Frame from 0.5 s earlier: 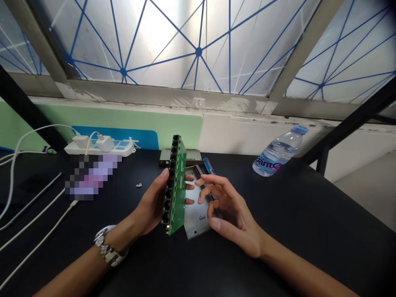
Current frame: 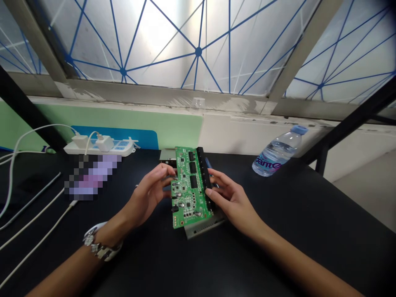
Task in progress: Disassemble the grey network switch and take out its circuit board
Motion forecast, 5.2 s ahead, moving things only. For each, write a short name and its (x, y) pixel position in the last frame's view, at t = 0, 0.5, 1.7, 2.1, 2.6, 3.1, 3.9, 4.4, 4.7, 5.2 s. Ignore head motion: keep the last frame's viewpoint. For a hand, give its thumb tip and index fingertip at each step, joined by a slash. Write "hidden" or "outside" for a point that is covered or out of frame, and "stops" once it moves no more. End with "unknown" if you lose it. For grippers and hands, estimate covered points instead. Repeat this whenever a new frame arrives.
green circuit board: (191, 187) (209, 191) (197, 190) (188, 190) (186, 187) (184, 195) (186, 187) (189, 196) stops
left hand: (168, 168)/(175, 176) (181, 201)/(186, 203) (172, 167)/(187, 172) (180, 177)/(184, 178) (177, 173)/(181, 175) (181, 173)/(189, 173) (176, 174)/(179, 170) (184, 183)/(180, 175) (183, 184)/(179, 176) (183, 187)/(179, 178)
right hand: (206, 188)/(205, 170) (202, 192)/(198, 171) (203, 190)/(201, 173) (203, 194)/(202, 172) (203, 229)/(200, 170) (189, 262)/(190, 193) (202, 207)/(199, 175) (207, 205)/(199, 184) (205, 205)/(200, 187) (206, 206)/(198, 190)

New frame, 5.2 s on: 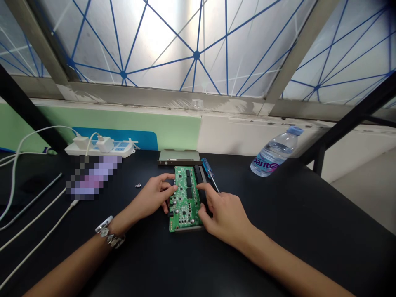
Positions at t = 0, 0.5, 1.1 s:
left hand: (181, 187)/(178, 179) (182, 193)/(176, 195) (181, 192)/(179, 197)

